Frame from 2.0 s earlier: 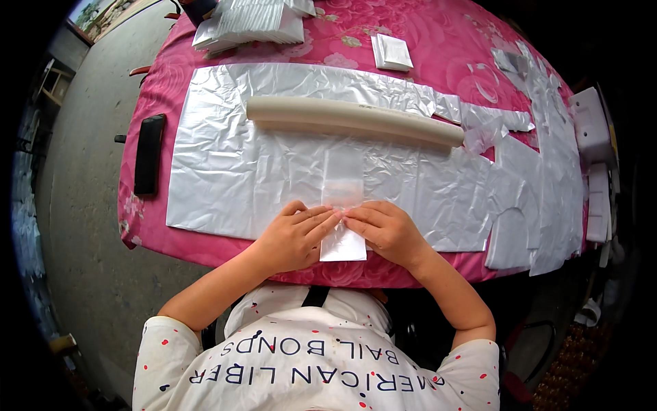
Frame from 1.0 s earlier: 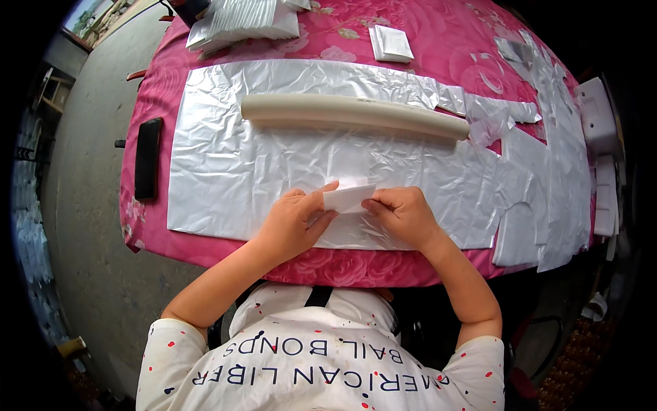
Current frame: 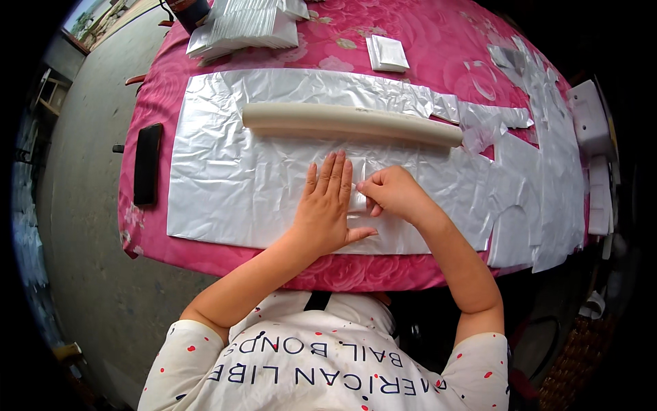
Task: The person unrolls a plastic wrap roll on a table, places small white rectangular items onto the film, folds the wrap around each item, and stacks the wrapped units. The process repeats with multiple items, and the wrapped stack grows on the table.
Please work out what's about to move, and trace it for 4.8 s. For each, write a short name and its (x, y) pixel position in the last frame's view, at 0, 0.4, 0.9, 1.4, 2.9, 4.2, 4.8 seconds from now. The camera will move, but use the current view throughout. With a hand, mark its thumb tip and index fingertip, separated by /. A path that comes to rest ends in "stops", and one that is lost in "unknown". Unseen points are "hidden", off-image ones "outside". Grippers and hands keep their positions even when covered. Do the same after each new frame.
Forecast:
cream plastic tube: (354, 121) (354, 121) (354, 121) (354, 121) (390, 183) (423, 201) (416, 199)
white plastic bag: (348, 187) (344, 185) (270, 249) (265, 283) (405, 56) stops
white plastic bag: (308, 164) (308, 164) (308, 164) (308, 164) (308, 164) (415, 177) (316, 161)
left hand: (372, 229)/(346, 162) (367, 230)/(331, 163) (253, 287)/(269, 290) (262, 288)/(264, 280) (400, 231)/(404, 169) (428, 217)/(419, 193) (217, 187)/(219, 188)
right hand: (359, 188)/(365, 202) (375, 198)/(382, 177) (254, 272)/(254, 224) (278, 289)/(273, 278) (446, 214)/(452, 188) (408, 242)/(416, 228) (396, 286)/(419, 270)

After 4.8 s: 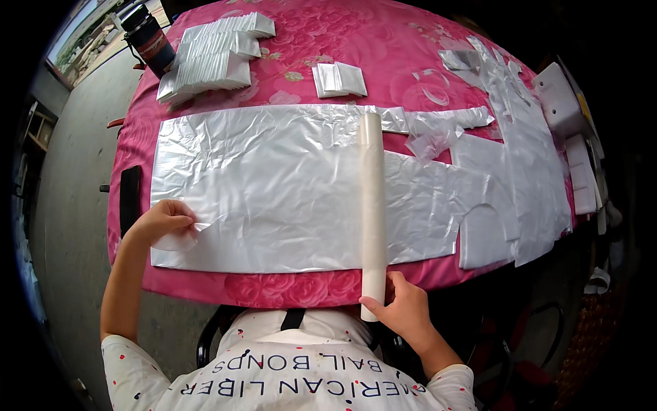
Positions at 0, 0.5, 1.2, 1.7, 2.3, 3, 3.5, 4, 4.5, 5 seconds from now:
cream plastic tube: (373, 214) (374, 218) (369, 218) (371, 218) (371, 218) (371, 218) (371, 218) (371, 218) (366, 221) (223, 229)
white plastic bag: (277, 190) (278, 189) (279, 188) (280, 185) (277, 186) (265, 187) (265, 188) (272, 188) (257, 194) (199, 204)
left hand: (191, 221)/(193, 222) (244, 196)/(254, 173) (348, 225)/(352, 190) (349, 227)/(353, 192) (351, 228)/(354, 191) (228, 203)/(226, 194) (234, 220)/(220, 185) (256, 239)/(235, 191) (235, 243)/(214, 195) (198, 261)/(177, 218)
right hand: (363, 299)/(386, 281) (365, 302)/(386, 290) (359, 181)/(373, 192) (443, 107)/(436, 98) (552, 96)/(546, 83) (294, 216)/(300, 132) (451, 163)/(469, 142) (454, 168)/(463, 156) (370, 273)/(361, 228) (230, 291)/(211, 264)

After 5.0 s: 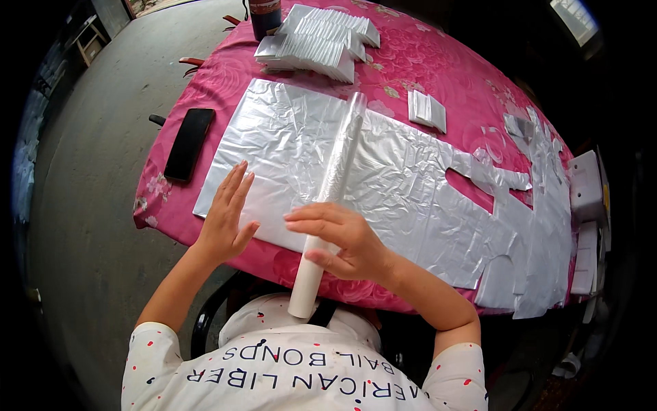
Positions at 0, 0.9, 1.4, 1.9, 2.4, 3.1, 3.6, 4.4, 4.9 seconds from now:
cream plastic tube: (328, 201) (246, 178) (333, 140) (326, 151) (331, 159) (340, 199) (304, 257) (282, 296) (360, 238)
white plastic bag: (303, 170) (253, 160) (341, 121) (333, 136) (339, 141) (352, 187) (326, 235) (425, 202) (383, 202)
left hand: (263, 225)/(253, 175) (244, 278)/(236, 241) (311, 269)/(305, 237) (310, 252)/(305, 231) (319, 259)/(316, 242) (298, 250)/(305, 257) (268, 297)/(272, 295) (245, 326)/(249, 312) (342, 259)/(355, 227)
right hand: (304, 264)/(290, 231) (236, 162)/(273, 127) (310, 132)/(318, 116) (317, 198)/(315, 176) (324, 228)/(324, 197) (317, 265)/(325, 248) (394, 179)/(391, 182) (476, 165)/(474, 168) (425, 152)/(423, 155)

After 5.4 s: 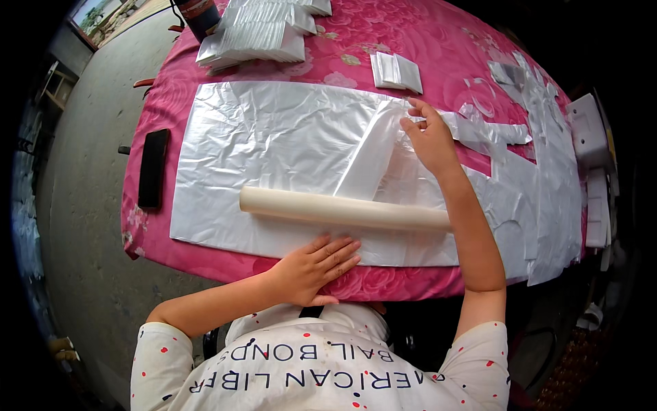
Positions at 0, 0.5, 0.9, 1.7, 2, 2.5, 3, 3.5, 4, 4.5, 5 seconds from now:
cream plastic tube: (349, 211) (442, 164) (368, 224) (381, 134) stops
white plastic bag: (364, 180) (353, 190) (354, 193) (350, 227) (353, 227) (356, 187) (357, 185) (355, 222) (358, 199) (357, 201) (352, 195)
left hand: (342, 303)/(356, 256) (344, 308)/(362, 261) (348, 305)/(360, 263) (323, 296)/(340, 261) (332, 289)/(340, 199) (346, 246)/(350, 200) (336, 213)/(350, 190) (326, 250)/(349, 226) (339, 206)/(328, 161) (366, 234)/(357, 176) (290, 272)/(299, 264)
right hand: (397, 127)/(402, 109) (445, 184)/(452, 155) (381, 234)/(368, 208) (363, 245)/(347, 229) (366, 231)/(356, 220) (360, 204)/(366, 207) (380, 201)/(364, 180) (366, 242)/(361, 232) (364, 203)/(370, 217) (367, 211)/(374, 218) (317, 212)/(323, 169)

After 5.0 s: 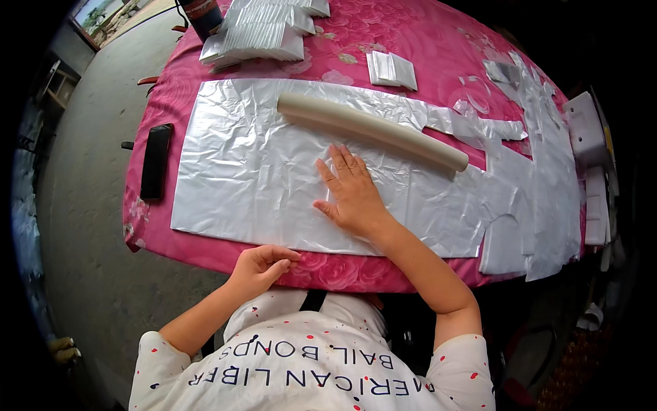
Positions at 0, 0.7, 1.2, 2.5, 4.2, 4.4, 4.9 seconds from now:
cream plastic tube: (376, 128) (376, 128) (376, 128) (408, 193) (407, 203) stops
white plastic bag: (346, 185) (274, 264) (407, 77) stops
white plastic bag: (306, 164) (306, 164) (306, 164) (306, 164) (306, 164) (319, 164) (322, 162)
left hand: (287, 263)/(296, 255) (265, 280)/(269, 272) (280, 273)/(286, 259) (411, 247)/(417, 197) (375, 210)/(386, 177) (389, 220)/(392, 183) (388, 220)/(392, 183)
right hand: (314, 204)/(320, 163) (286, 255)/(288, 247) (410, 76)/(424, 77) (520, 222)/(523, 215) (386, 289)/(399, 286) (387, 287)/(398, 287) (430, 111)/(416, 118)

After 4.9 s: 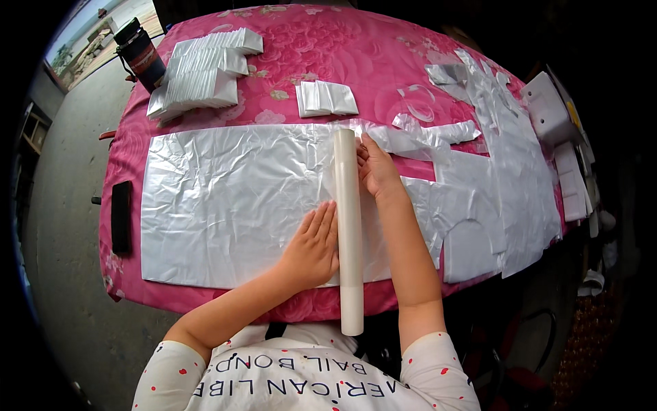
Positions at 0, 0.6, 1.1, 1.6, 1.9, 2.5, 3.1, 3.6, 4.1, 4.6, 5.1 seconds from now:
cream plastic tube: (349, 228) (349, 228) (349, 228) (349, 228) (351, 230) (274, 227) (187, 224) (178, 230) (239, 224) (249, 283) (246, 300)
white plastic bag: (262, 203) (265, 203) (261, 200) (253, 201) (259, 202) (227, 202) (191, 204) (188, 200) (246, 197) (261, 257) (300, 220)
left hand: (336, 248)/(335, 212) (337, 251)/(336, 214) (341, 247)/(337, 213) (331, 240)/(328, 202) (312, 145)/(329, 156) (205, 199)/(215, 189) (182, 309)/(159, 286) (155, 324)/(196, 293) (223, 290)/(235, 286) (209, 330)/(240, 339) (216, 349)/(234, 341)
right hand: (367, 132)/(355, 141) (520, 135)/(517, 122) (189, 188)/(180, 173) (182, 294)/(166, 248) (342, 241)/(342, 210) (230, 345)/(201, 312) (162, 238)/(150, 212) (149, 214)/(155, 196) (208, 223)/(223, 206) (293, 175)/(290, 184) (347, 152)/(348, 156)

